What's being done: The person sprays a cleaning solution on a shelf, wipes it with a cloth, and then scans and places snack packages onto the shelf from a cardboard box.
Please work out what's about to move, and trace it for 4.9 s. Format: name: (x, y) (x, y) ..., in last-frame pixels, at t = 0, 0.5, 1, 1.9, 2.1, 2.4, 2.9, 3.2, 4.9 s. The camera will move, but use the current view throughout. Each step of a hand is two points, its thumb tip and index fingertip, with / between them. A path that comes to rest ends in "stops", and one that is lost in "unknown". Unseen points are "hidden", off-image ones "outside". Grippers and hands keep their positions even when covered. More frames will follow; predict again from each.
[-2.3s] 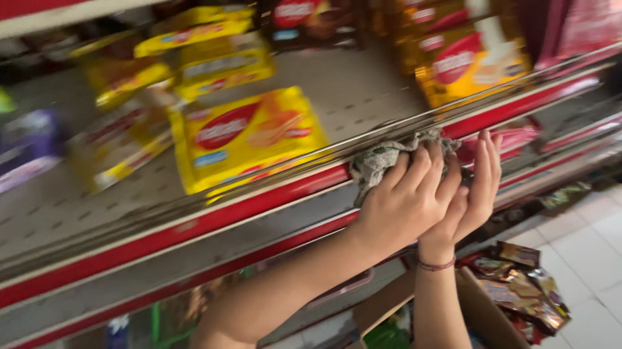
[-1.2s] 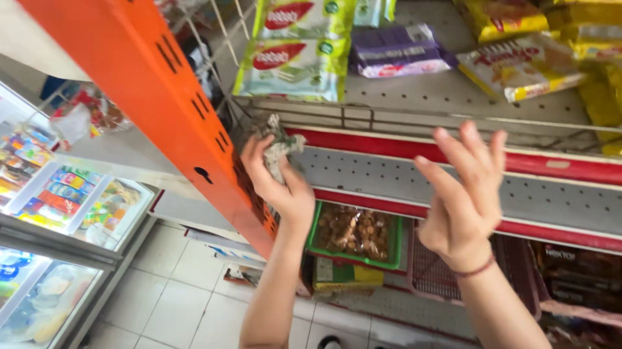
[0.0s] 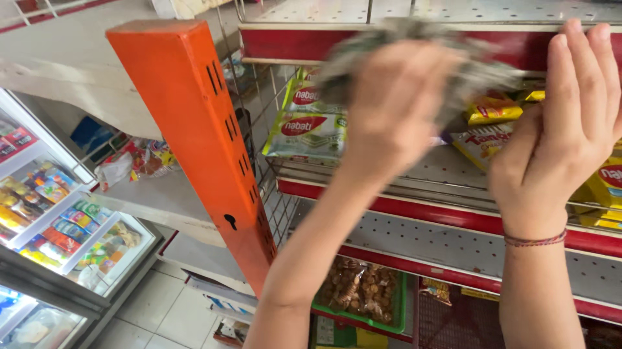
grey-green checked cloth: (418, 63) (336, 60) outside outside outside outside outside outside outside
left hand: (440, 81)/(450, 51) (386, 79)/(368, 52) outside outside outside outside outside outside outside
right hand: (540, 107)/(561, 40) (546, 111)/(595, 39) outside outside outside outside outside outside (488, 4)/outside

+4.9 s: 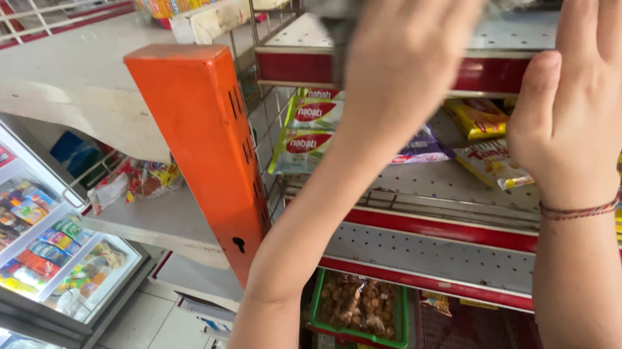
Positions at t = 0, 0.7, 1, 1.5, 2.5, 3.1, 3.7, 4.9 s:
grey-green checked cloth: (340, 19) (446, 15) outside outside outside outside outside (328, 100)
left hand: (446, 18)/outside (515, 19)/outside outside outside outside outside outside (346, 127)/(330, 95)
right hand: (542, 47)/outside outside outside outside outside outside outside (391, 157)/(412, 102)

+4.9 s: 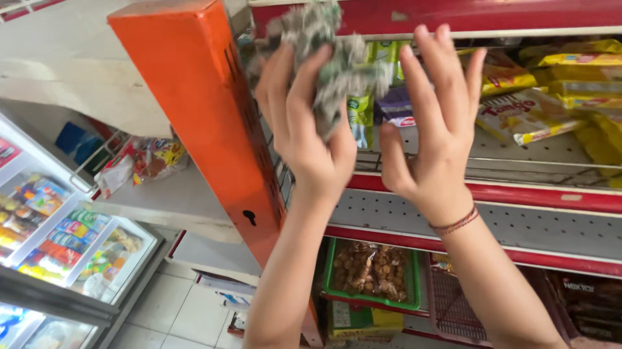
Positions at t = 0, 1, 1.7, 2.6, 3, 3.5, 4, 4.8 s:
grey-green checked cloth: (316, 63) outside outside outside outside outside stops
left hand: (337, 89)/(315, 53) outside outside outside outside outside outside outside
right hand: (389, 118)/(406, 52) outside outside outside outside outside outside outside

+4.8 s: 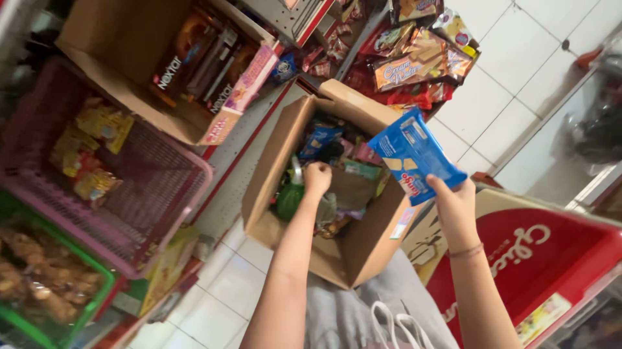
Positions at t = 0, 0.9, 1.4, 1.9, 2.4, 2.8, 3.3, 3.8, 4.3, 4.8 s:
blue Tango wafer pack: (416, 157) (435, 174) (389, 182) (295, 223) (211, 267) (125, 308) outside outside outside outside
black barcode scanner: (333, 152) (333, 152) (296, 189) (299, 343) outside outside outside outside outside outside
left hand: (327, 164)/(327, 166) (344, 170)/(336, 164) (315, 211)/(315, 206) outside/(292, 344) outside outside outside outside outside outside
right hand: (430, 177)/(433, 164) (449, 200)/(450, 169) (398, 207)/(399, 176) (318, 262)/(319, 236) (243, 292)/(242, 280) (155, 321)/(155, 318) outside outside outside outside

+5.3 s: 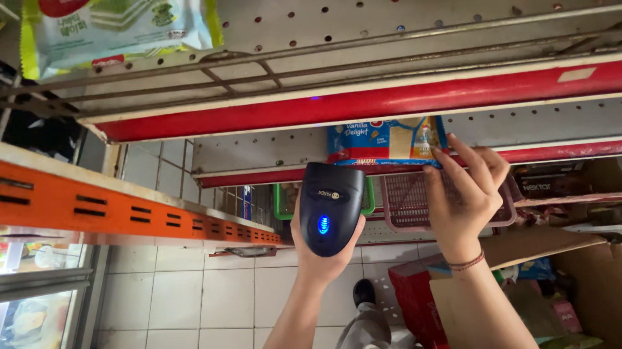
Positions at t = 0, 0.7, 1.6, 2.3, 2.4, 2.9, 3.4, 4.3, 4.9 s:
blue Tango wafer pack: (386, 141) (408, 124) stops
blue Tango wafer pack: (536, 269) (536, 269) (536, 269) (524, 268) (526, 268) (603, 315) outside outside outside
black barcode scanner: (329, 208) (337, 212) (491, 308) (512, 306) (511, 305) (536, 298) (574, 322) outside (497, 300)
left hand: (361, 217)/(336, 185) (367, 223)/(339, 190) (508, 331)/(499, 332) (532, 322)/(523, 323) (532, 321)/(524, 325) (548, 326)/(538, 315) outside/(589, 320) outside (521, 348)/(512, 305)
right hand: (430, 168)/(436, 151) (430, 168)/(455, 157) (556, 321)/(564, 312) (530, 274)/(535, 262) (531, 274)/(538, 266) (610, 309)/(612, 311) outside outside (559, 314)/(565, 315)

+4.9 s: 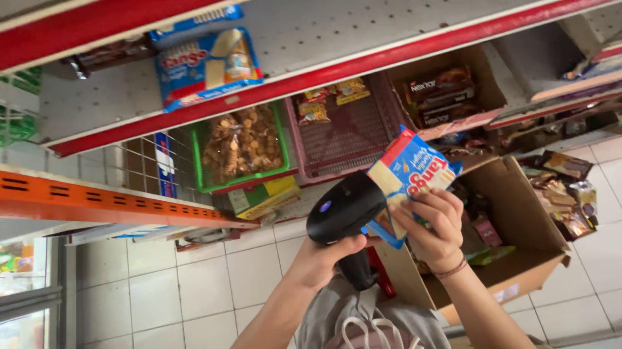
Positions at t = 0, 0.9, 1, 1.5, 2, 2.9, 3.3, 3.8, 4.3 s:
blue Tango wafer pack: (413, 179) (311, 177) (304, 176) (245, 135) (181, 67) (146, 56) (146, 56) hidden hidden
black barcode scanner: (346, 208) (245, 200) (239, 204) (202, 194) (197, 156) (187, 150) (309, 211) (383, 240) (392, 243)
left hand: (360, 242)/(362, 211) (268, 228)/(262, 164) (265, 231)/(258, 165) (232, 210)/(208, 157) (230, 163)/(184, 115) (223, 153)/(165, 109) (320, 224)/(313, 212) (393, 253)/(382, 245) (402, 253)/(393, 244)
right hand: (399, 211)/(393, 208) (356, 172)/(348, 144) (348, 169)/(339, 142) (318, 134)/(305, 85) (291, 95)/(288, 84) (281, 91)/(285, 64) (351, 199)/(354, 184) (415, 256)/(419, 245) (417, 258)/(416, 258)

